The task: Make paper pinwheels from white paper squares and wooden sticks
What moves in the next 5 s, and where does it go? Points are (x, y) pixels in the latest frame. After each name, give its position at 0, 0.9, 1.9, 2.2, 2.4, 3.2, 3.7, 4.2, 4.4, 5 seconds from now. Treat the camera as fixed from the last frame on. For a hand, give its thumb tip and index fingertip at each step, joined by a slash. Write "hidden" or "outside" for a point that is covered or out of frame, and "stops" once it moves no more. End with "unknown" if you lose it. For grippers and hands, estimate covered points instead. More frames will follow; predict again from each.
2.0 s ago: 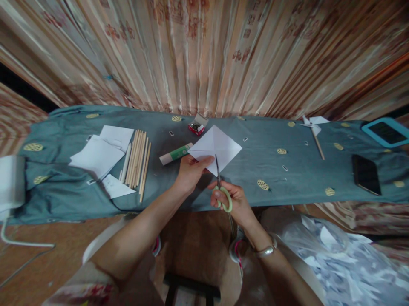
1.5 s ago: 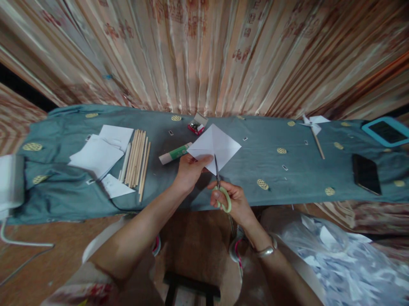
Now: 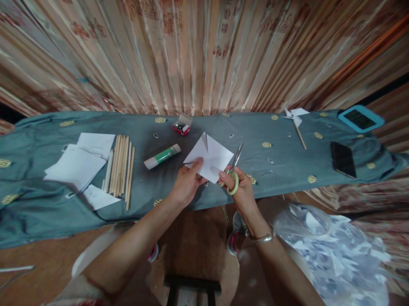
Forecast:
creased white paper square: (208, 157) (198, 148) (198, 149) (198, 149) (198, 149) (202, 153) (202, 153) (201, 153) (201, 153) (192, 146)
green-handled scissors: (233, 167) (211, 186) stops
left hand: (206, 158)/(206, 159) (194, 150)/(197, 153) (193, 152)/(197, 152) (193, 151)/(197, 152) (193, 151)/(197, 152) (198, 154)/(200, 156) (199, 155)/(201, 157) (198, 154)/(201, 157) (198, 154)/(201, 156) (188, 148)/(190, 149)
right hand: (220, 173)/(222, 172) (203, 199)/(200, 194) (203, 198)/(201, 195) (203, 199)/(202, 196) (202, 200)/(202, 196) (203, 198)/(204, 193) (202, 198)/(203, 193) (202, 200)/(204, 193) (201, 199)/(204, 193) (203, 201)/(203, 196)

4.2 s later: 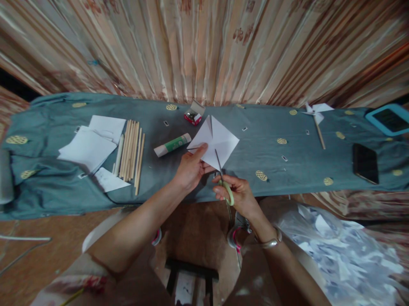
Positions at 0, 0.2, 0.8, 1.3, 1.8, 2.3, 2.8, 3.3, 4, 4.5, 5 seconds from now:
creased white paper square: (213, 143) (213, 143) (204, 134) (210, 143) (221, 164) (226, 151) (216, 142) (213, 140) (210, 137) stops
green-handled scissors: (222, 176) (222, 176) (220, 177) (249, 165) (256, 159) (257, 155) (244, 158) (221, 174) stops
left hand: (211, 144)/(213, 147) (211, 144)/(213, 146) (200, 137)/(202, 137) (207, 141)/(205, 143) (220, 160)/(218, 163) (229, 158)/(227, 157) (218, 154)/(213, 155) unknown
right hand: (212, 191)/(213, 184) (211, 191)/(213, 185) (213, 192)/(212, 188) (236, 171)/(235, 168) (236, 170)/(243, 161) (238, 161)/(244, 156) (231, 160)/(230, 159) (214, 188)/(210, 184) (213, 185)/(209, 182) stops

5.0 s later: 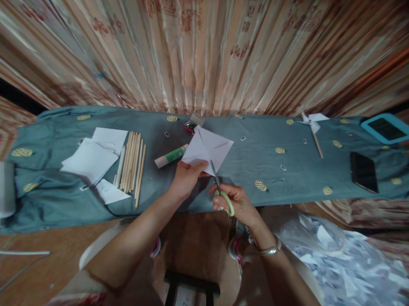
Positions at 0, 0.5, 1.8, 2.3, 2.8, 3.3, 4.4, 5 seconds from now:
creased white paper square: (207, 150) (209, 152) (208, 152) (209, 152) (209, 152) (201, 149) (215, 170) (215, 170)
green-handled scissors: (218, 185) (219, 184) (220, 183) (220, 183) (220, 183) (228, 194) (252, 167) (248, 163)
white glue stick cap: (160, 162) (160, 162) (160, 162) (160, 162) (160, 162) (160, 162) (160, 162) (179, 166)
left hand: (211, 163)/(208, 160) (212, 165)/(209, 165) (214, 165)/(210, 162) (214, 164)/(210, 162) (215, 165)/(211, 163) (207, 160)/(202, 155) (229, 197)/(229, 198) (170, 163)/(169, 153)
right hand: (211, 200)/(210, 196) (211, 198)/(211, 195) (210, 196)/(212, 194) (209, 198)/(212, 194) (211, 197)/(213, 194) (219, 208)/(220, 198) (252, 173)/(266, 164) (254, 166)/(258, 162)

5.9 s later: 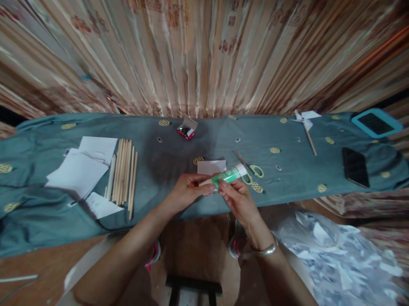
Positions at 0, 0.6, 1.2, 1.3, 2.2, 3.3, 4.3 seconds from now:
green and white glue stick: (228, 176) (233, 166) (228, 165) (228, 165) (219, 161) (216, 162) (220, 169)
white glue stick cap: (208, 184) (193, 172) (181, 164) stops
left hand: (218, 188)/(219, 187) (191, 175)/(196, 164) (214, 203)/(217, 186) stops
right hand: (221, 182)/(219, 180) (230, 169)/(228, 172) (219, 174)/(223, 172) (218, 174)/(223, 172) (212, 172)/(219, 170) (209, 174)/(217, 172) (212, 180)/(218, 175)

